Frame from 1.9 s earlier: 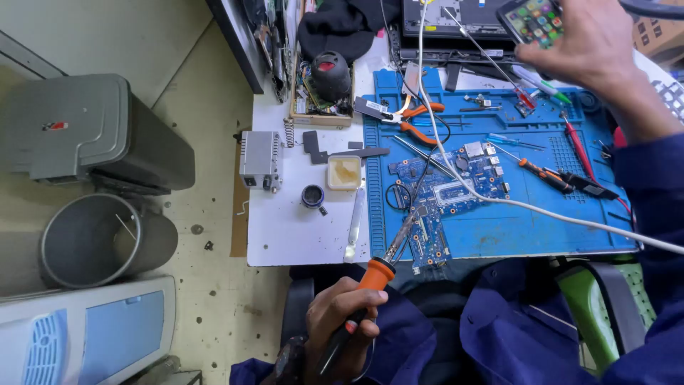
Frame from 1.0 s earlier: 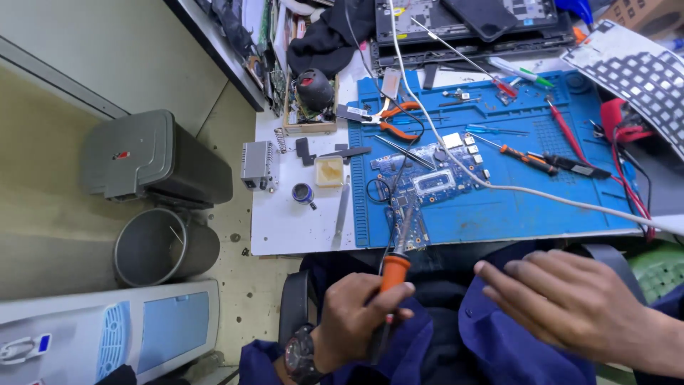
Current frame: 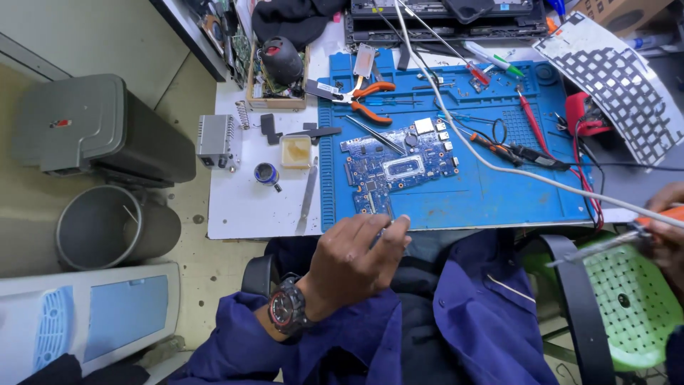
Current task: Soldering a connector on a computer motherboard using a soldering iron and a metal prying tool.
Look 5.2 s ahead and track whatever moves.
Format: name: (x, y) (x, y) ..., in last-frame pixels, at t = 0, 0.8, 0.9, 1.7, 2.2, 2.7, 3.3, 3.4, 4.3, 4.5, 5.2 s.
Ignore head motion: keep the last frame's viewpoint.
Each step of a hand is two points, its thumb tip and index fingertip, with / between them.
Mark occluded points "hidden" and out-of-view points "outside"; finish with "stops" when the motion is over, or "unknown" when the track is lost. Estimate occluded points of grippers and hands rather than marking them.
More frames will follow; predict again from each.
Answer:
orange-handled soldering iron: (548, 214) (451, 179) (444, 182) (455, 153) (458, 152) (455, 161) (456, 178) (455, 178) (432, 189) (431, 193) (431, 197)
flat metal prying tool: (309, 195) (309, 195) (309, 195) (309, 195) (309, 195) (308, 188) (308, 181) (308, 182) (325, 228) (325, 235) (330, 232)
left hand: (404, 236)/(405, 218) (326, 157)/(323, 147) (325, 158)/(322, 149) (311, 151)/(307, 147) (329, 154)/(327, 145) (372, 128)/(386, 122) (310, 189)/(303, 185) (309, 191)/(302, 189) (338, 230)/(335, 219) (339, 224)/(333, 222) (343, 225)/(338, 219)

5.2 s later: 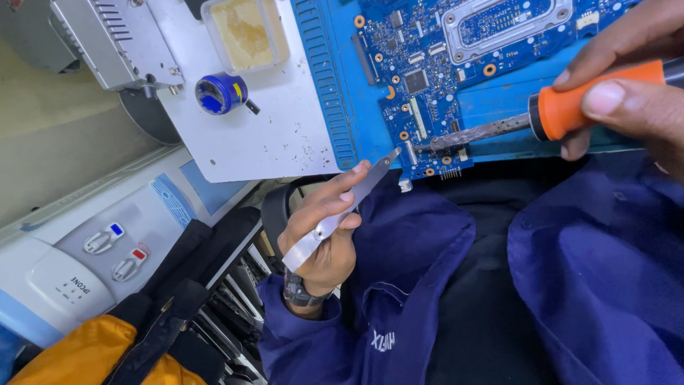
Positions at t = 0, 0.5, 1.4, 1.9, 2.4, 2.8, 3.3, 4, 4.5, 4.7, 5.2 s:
orange-handled soldering iron: (562, 112) (570, 110) (580, 107) (578, 107) (576, 108) (568, 116) (565, 139) stops
flat metal prying tool: (342, 210) (346, 207) (340, 186) (342, 185) (343, 184) (342, 187) (346, 194) (343, 196) (352, 211) (349, 204) (345, 197)
left hand: (355, 218)/(346, 204) (363, 210)/(354, 202) (357, 185)/(359, 173) (358, 185)/(360, 173) (360, 182)/(363, 170) (359, 186)/(362, 173) (362, 190)/(367, 178) (358, 191)/(361, 180) (373, 202)/(374, 192) (367, 199)/(369, 186) (363, 188)/(367, 183)
right hand: (587, 94)/(561, 80) (601, 87)/(567, 73) (611, 82)/(578, 71) unknown

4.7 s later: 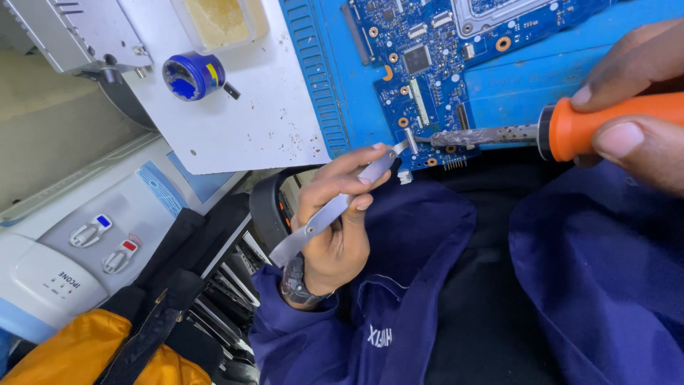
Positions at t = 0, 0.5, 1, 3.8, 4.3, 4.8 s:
orange-handled soldering iron: (574, 129) (576, 128) (577, 127) hidden (558, 98) (583, 90)
flat metal prying tool: (340, 204) (335, 195) (337, 197) (352, 202) (113, 302) outside
left hand: (359, 199)/(361, 183) (355, 186)/(359, 179) (358, 186)/(360, 180) (378, 193)/(382, 181) (127, 294)/(111, 271) outside

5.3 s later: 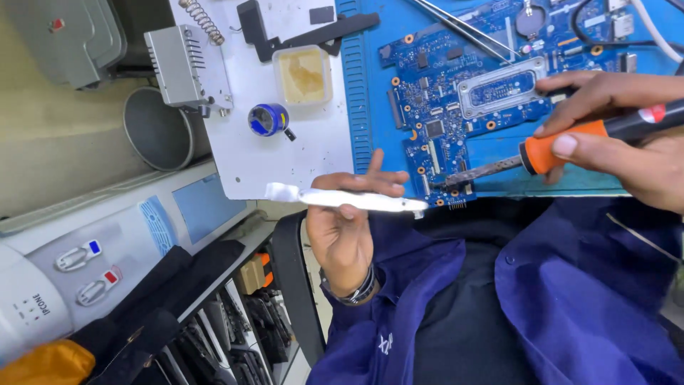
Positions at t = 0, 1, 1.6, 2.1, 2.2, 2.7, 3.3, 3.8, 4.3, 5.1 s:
orange-handled soldering iron: (545, 152) (562, 145) (550, 162) stops
flat metal prying tool: (347, 199) (342, 156) (360, 209) (365, 212) (364, 212) (368, 206) (367, 207) (365, 207) (367, 207) (373, 212)
left hand: (350, 206)/(359, 189) (348, 163)/(355, 144) (380, 205)/(383, 195) (386, 207)/(391, 194) (387, 204)/(389, 193) (398, 197)/(394, 189) (398, 193)/(397, 188) (399, 189)/(396, 187) (402, 191)/(397, 185) (403, 188)/(401, 190)
right hand: (555, 137)/(546, 127) (581, 136)/(559, 119) (566, 159)/(547, 137) (573, 163)/(546, 142) (573, 164)/(547, 140) (567, 161)/(548, 143) (569, 155)/(547, 132) (565, 162)/(553, 135) (568, 160)/(550, 130) (564, 163)/(551, 136)

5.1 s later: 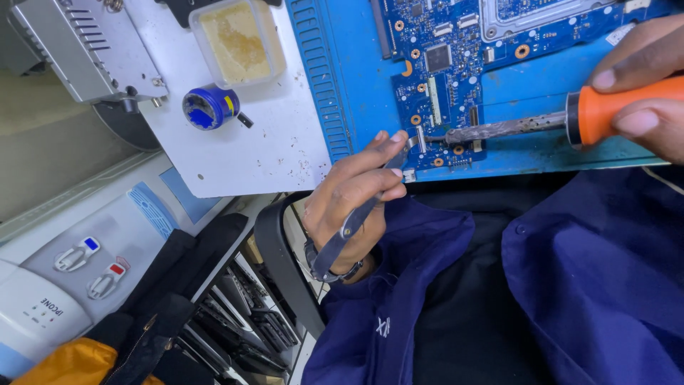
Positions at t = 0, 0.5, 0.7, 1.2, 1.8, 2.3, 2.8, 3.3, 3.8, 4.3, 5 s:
flat metal prying tool: (363, 211) (355, 206) (361, 211) (352, 202) (355, 201) (357, 203) (356, 203) (344, 187) (341, 183) stops
left hand: (399, 176)/(397, 178) (395, 181)/(390, 179) (398, 183)/(395, 182) (386, 183)/(385, 176) (397, 176)/(390, 173) (396, 177)/(390, 174) (390, 176)/(390, 175) (369, 170)/(363, 144) (367, 165)/(363, 143) (370, 162)/(375, 153) (365, 163)/(366, 147)
right hand: (615, 113)/(597, 74) (634, 113)/(601, 76) (625, 114)/(596, 84) (617, 117)/(594, 83) (631, 108)/(606, 71) (630, 111)/(602, 78) (620, 113)/(593, 75) (615, 118)/(586, 82) (624, 107)/(592, 72) stops

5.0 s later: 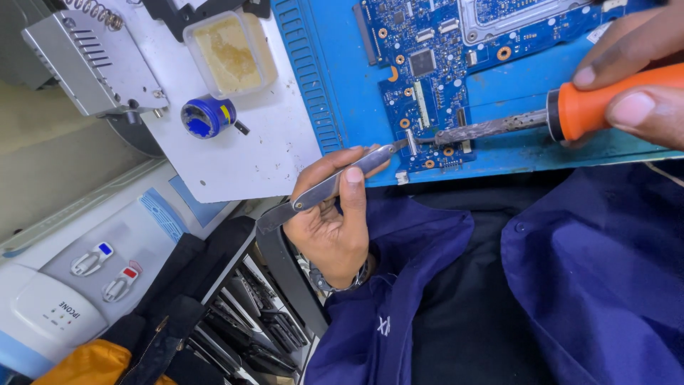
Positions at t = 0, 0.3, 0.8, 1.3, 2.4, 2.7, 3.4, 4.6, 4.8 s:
right hand: (612, 104)/(577, 72) (619, 105)/(577, 73) (603, 116)/(575, 85) (608, 114)/(579, 82) (598, 120)/(572, 99) (613, 115)/(577, 86) stops

